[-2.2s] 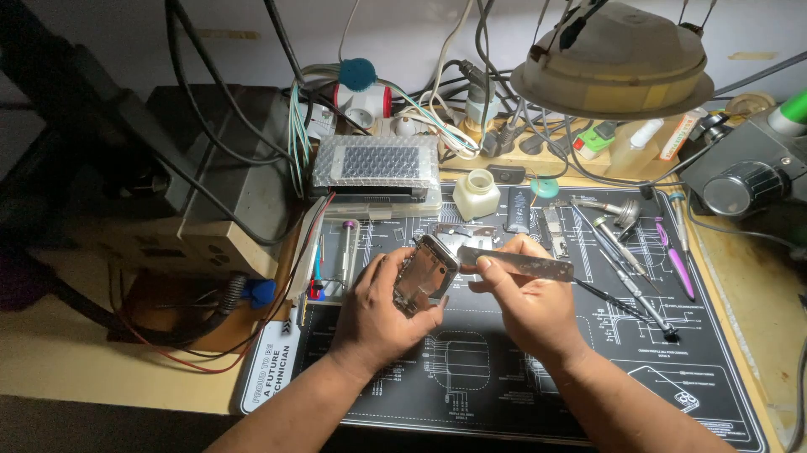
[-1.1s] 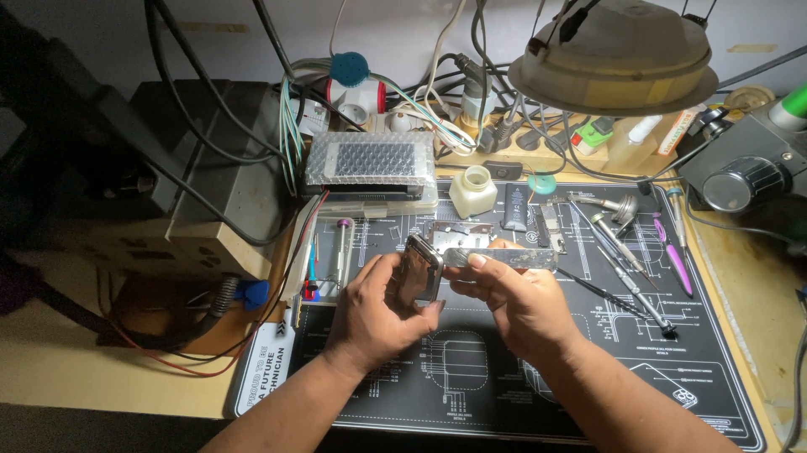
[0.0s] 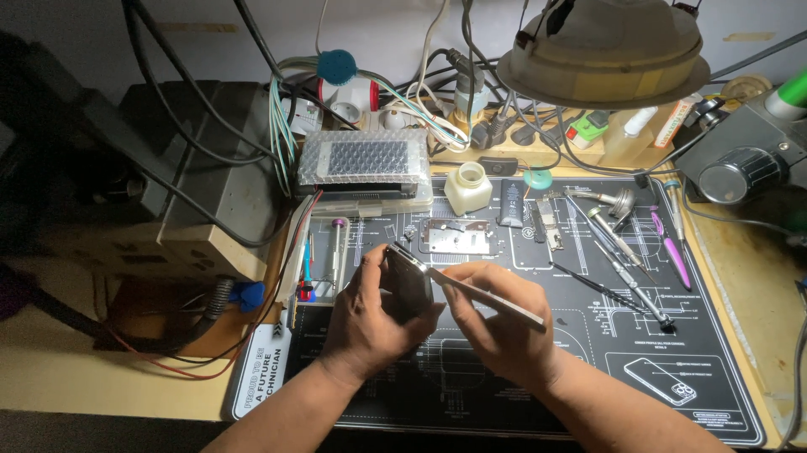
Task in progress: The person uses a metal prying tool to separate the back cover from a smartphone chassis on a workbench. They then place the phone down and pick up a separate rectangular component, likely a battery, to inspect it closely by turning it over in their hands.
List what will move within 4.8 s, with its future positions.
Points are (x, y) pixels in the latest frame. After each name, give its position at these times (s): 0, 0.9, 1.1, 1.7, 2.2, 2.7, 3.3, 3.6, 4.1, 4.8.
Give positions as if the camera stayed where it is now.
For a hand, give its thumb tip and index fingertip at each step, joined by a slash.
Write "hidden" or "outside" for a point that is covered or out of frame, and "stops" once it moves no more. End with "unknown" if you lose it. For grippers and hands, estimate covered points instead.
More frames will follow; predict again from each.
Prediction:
smartphone chassis: (407, 281) (397, 288) (397, 289) (399, 291) (398, 296) (394, 295) (396, 293) (401, 290) (398, 289) (408, 289)
flat metal prying tool: (487, 298) (482, 326) (484, 333) (460, 355) (446, 384) (474, 336) (474, 326) (464, 349) (491, 309) (477, 297)
left hand: (443, 309)/(398, 250) (425, 308)/(390, 259) (417, 306)/(388, 261) (413, 311)/(392, 259) (432, 309)/(387, 264) (436, 320)/(392, 265) (427, 312)/(386, 259) (427, 310)/(388, 256) (437, 315)/(386, 247) (443, 322)/(406, 249)
right hand: (449, 290)/(447, 291) (442, 317)/(447, 326) (431, 318)/(450, 325) (435, 331)/(448, 335) (422, 366)/(436, 369) (432, 327)/(439, 333) (435, 318)/(448, 326) (436, 322)/(449, 328) (449, 309)/(463, 312) (439, 290)/(434, 289)

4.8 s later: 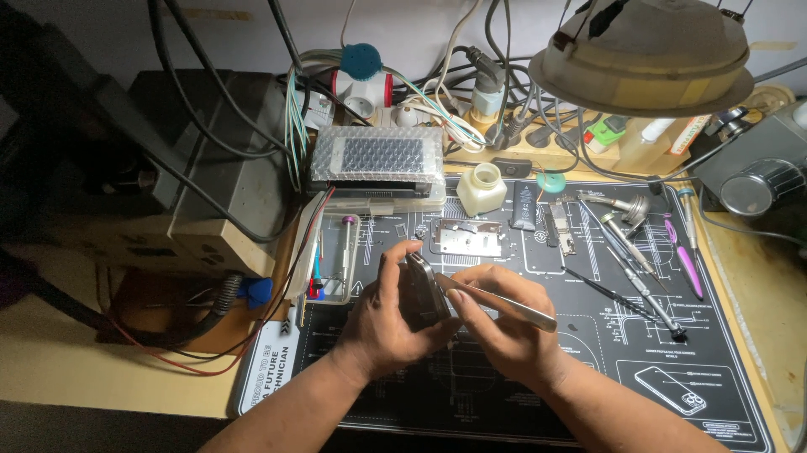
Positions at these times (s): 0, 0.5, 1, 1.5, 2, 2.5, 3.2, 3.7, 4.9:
smartphone chassis: (424, 291) (426, 293) (430, 295) (426, 297) (422, 297) (421, 294) (424, 289) (424, 291) (412, 271)
flat metal prying tool: (497, 302) (502, 308) (504, 308) (505, 322) (506, 301) (494, 312) (486, 327) (492, 324) (519, 257)
left hand: (458, 325)/(422, 250) (459, 325)/(416, 247) (462, 325)/(420, 247) (456, 320)/(416, 242) (455, 322)/(417, 244) (451, 314)/(422, 242) (444, 313)/(432, 248) (446, 308)/(436, 251) (426, 298)/(395, 247)
right hand: (458, 293)/(452, 292) (459, 296)/(464, 308) (461, 298)/(466, 302) (458, 313)/(469, 321) (463, 301)/(459, 297) (454, 311)/(446, 313) (451, 307)/(459, 319) (450, 309)/(463, 322) (519, 294)/(518, 280)

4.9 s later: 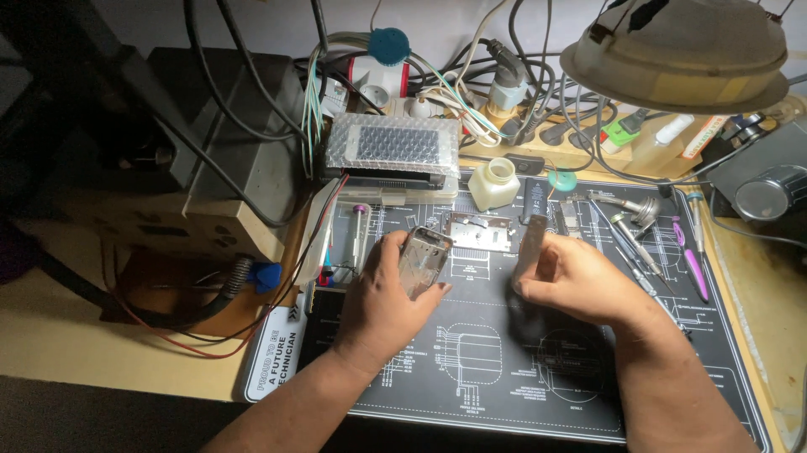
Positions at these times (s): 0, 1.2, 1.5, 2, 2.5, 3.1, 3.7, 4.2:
smartphone chassis: (424, 262) (447, 269) (434, 294) (413, 322) (416, 352) (446, 349) stops
flat metal prying tool: (530, 253) (521, 313) stops
silver precision screwdriver: (647, 287) (647, 287) (647, 287) (647, 287) (659, 289) (522, 366) (429, 365) (426, 362)
left hand: (437, 289)/(408, 237) (442, 282)/(458, 231) (440, 267)/(441, 242) (412, 328)/(398, 277) (403, 385)/(395, 317) (439, 393)/(403, 303) (419, 390)/(401, 331) (418, 387)/(402, 331)
right hand: (528, 290)/(527, 275) (637, 278)/(638, 273) (633, 269)/(647, 267) (657, 263)/(647, 256) (667, 268)/(673, 277) (507, 371)/(512, 361) (441, 380)/(440, 362) (438, 375)/(439, 359)

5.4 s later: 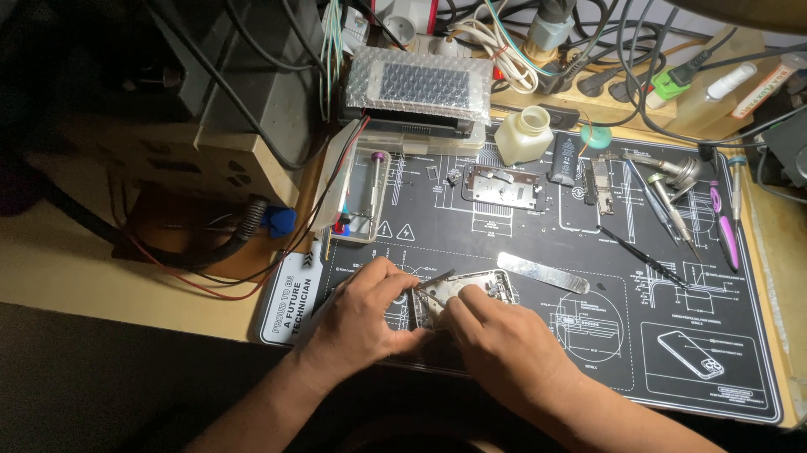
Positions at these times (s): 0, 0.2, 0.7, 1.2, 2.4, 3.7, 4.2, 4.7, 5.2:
silver precision screwdriver: (436, 305) (436, 304) (440, 306) (441, 306) (580, 239) hidden hidden hidden (611, 237)
left hand: (431, 335)/(417, 281) (424, 334)/(418, 281) (425, 335)/(416, 283) (428, 334)/(417, 282) (429, 335)/(417, 282) (434, 335)/(420, 272) (435, 333)/(424, 276) (436, 334)/(423, 279) (445, 334)/(435, 278)
right hand: (475, 320)/(467, 332) (448, 318)/(473, 333) (445, 319)/(477, 324) (445, 321)/(476, 320) (579, 254)/(564, 224) unknown

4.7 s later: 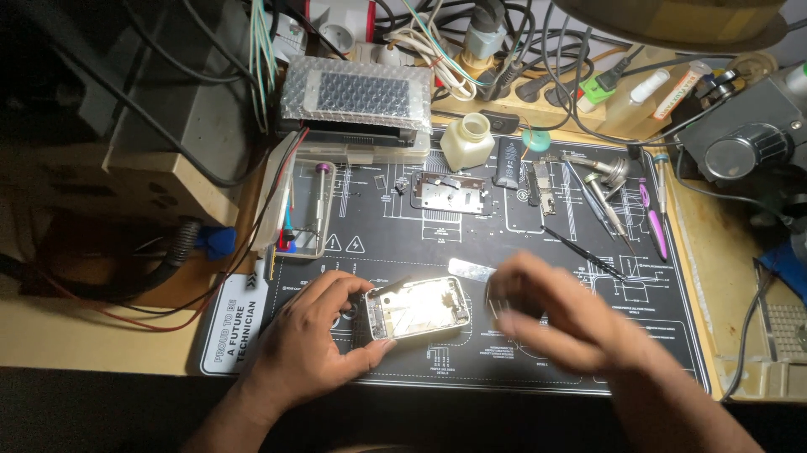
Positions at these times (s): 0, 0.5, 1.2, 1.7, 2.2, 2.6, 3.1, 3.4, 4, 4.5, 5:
smartphone chassis: (417, 310) (424, 311) (436, 309) (435, 305) (401, 278) (422, 235) (494, 196) (468, 203) (432, 205) (403, 255) (382, 279)
black glass phone panel: hidden hidden hidden hidden hidden hidden (504, 193) (479, 202) (519, 209) (509, 243) (457, 269)
silver precision screwdriver: hidden (546, 237) (539, 239) (531, 252) (551, 250) stops
left hand: (387, 346)/(372, 291) (396, 346)/(383, 289) (429, 343)/(446, 259) (429, 340)/(442, 265) (400, 312)/(396, 246) (426, 283)/(412, 207) (517, 230)/(506, 160) (469, 245)/(478, 183) (444, 216)/(437, 160) (424, 270)/(396, 223) (398, 262)/(374, 213)
right hand: (504, 322)/(495, 305) (539, 244)/(536, 235) (533, 249)/(531, 236) (526, 260)/(517, 241) (429, 331)/(412, 267) (438, 264)/(423, 203) (501, 228)/(497, 167) (487, 233)/(479, 184) (537, 195)/(486, 189) (519, 224)/(478, 192) (468, 271)/(437, 226)

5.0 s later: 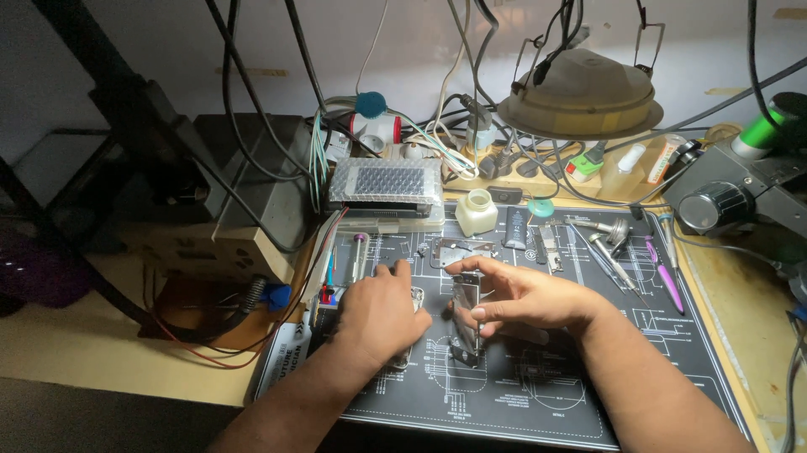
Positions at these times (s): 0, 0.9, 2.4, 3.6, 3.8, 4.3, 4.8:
smartphone chassis: (406, 327) (402, 318) hidden (392, 317) stops
black glass phone panel: (467, 315) (445, 322) stops
flat metal prying tool: (517, 331) (517, 331) (577, 343) (573, 351) (573, 351) (573, 351) hidden
silver precision screwdriver: (552, 298) (552, 298) (552, 298) (618, 306) (619, 310) (616, 305) (603, 309)
left hand: (418, 311)/(398, 270) (414, 318)/(410, 259) (442, 365)/(455, 255) (401, 275)/(386, 239) (373, 276)/(372, 216) (406, 364)/(397, 224) (404, 370)/(410, 249)
right hand: (473, 315)/(448, 278) (486, 292)/(488, 284) (582, 347)/(604, 348) (629, 310)/(629, 311) (630, 311)/(627, 311) (624, 313)/(630, 301) (450, 385)/(453, 284)

